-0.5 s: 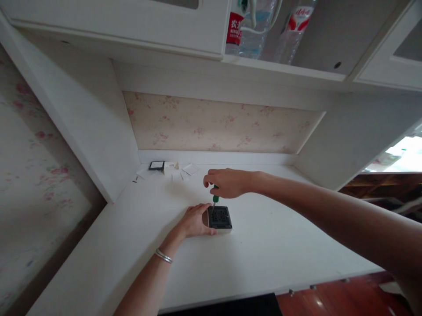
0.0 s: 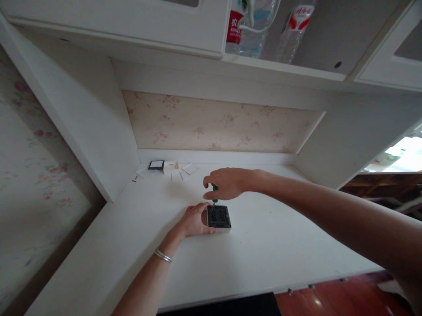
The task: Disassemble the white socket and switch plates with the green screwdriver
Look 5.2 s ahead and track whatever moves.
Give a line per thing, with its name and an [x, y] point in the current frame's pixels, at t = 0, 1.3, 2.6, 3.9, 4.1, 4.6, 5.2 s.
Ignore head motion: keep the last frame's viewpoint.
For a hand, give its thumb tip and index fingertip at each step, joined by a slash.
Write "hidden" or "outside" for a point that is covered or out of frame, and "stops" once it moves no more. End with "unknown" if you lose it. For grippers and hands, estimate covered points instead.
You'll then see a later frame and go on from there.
left hand: [215, 233]/[213, 205] [216, 232]/[211, 206] [216, 229]/[210, 205] [216, 229]/[210, 205] [216, 230]/[210, 205] [215, 230]/[210, 205] [215, 224]/[208, 201]
right hand: [211, 197]/[208, 189] [212, 193]/[210, 187] [224, 186]/[221, 189] [215, 191]/[211, 190] [210, 193]/[211, 188] [215, 195]/[208, 189] [223, 188]/[214, 187]

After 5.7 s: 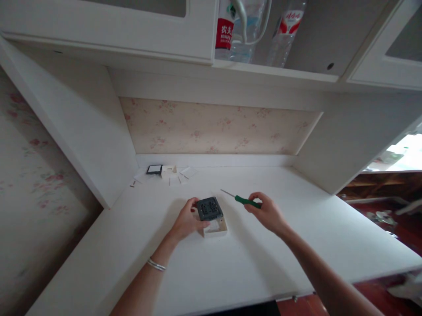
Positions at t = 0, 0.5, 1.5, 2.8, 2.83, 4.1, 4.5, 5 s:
green screwdriver: [244, 201] [234, 229] [234, 233] stops
dark square socket plate: [209, 209] [201, 200] [214, 208] stops
left hand: [207, 223]/[200, 201] [201, 211]/[191, 195] [214, 222]/[205, 198] [208, 210]/[208, 203] [208, 210]/[208, 204] [207, 210]/[206, 207] stops
right hand: [247, 204]/[249, 202] [236, 238]/[234, 232] [227, 203]/[219, 205] [225, 205]/[219, 206] [225, 205]/[219, 206] [224, 206]/[218, 206] [222, 209]/[218, 207] [225, 208]/[220, 201]

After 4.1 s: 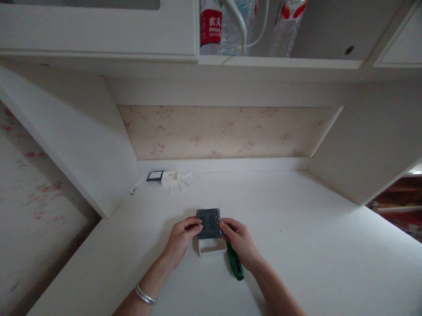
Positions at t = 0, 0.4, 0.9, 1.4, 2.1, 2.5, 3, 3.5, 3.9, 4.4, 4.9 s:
dark square socket plate: [208, 223] [209, 223] [209, 223] [210, 224] [211, 225] [211, 226] [212, 226] [218, 218] [223, 216] [215, 215] [186, 210]
small metal screw: hidden hidden hidden [204, 224] [206, 226] [205, 226] [206, 231] [188, 210] [177, 200] [170, 195] [170, 195]
left hand: [202, 226]/[202, 222] [202, 225]/[200, 219] [203, 225]/[202, 221] [205, 226]/[204, 225] [206, 227]/[204, 227] [205, 227]/[205, 226] [206, 231]/[204, 231] [189, 214]/[190, 210] [178, 202]/[179, 204] [202, 215]/[206, 218] [181, 213]/[183, 214]
right hand: [222, 222]/[216, 221] [219, 226]/[215, 222] [222, 226]/[218, 216] [220, 226]/[218, 224] [222, 223]/[220, 223] [221, 224]/[219, 223] [221, 224]/[219, 224] [228, 219]/[226, 217] [234, 216]/[231, 214] [226, 215]/[223, 214] [202, 201]/[200, 200]

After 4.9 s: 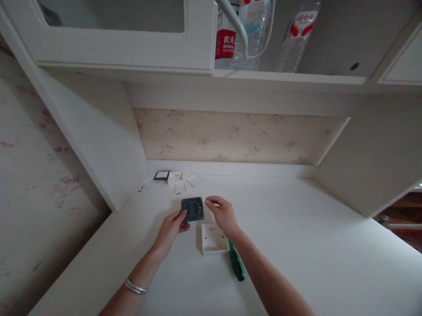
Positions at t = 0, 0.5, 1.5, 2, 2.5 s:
dark square socket plate: [193, 209] [167, 208] [160, 206] [163, 205] [166, 204]
white socket back box: [214, 239] [214, 239] [207, 207] [202, 183] [202, 182]
left hand: [187, 211]/[189, 212] [160, 209]/[161, 214] [156, 211]/[154, 207] [161, 211]/[158, 206] [165, 209]/[163, 204]
right hand: [208, 201]/[206, 200] [189, 198]/[191, 198] [212, 214]/[214, 217] [201, 196]/[203, 191] [218, 208]/[215, 207]

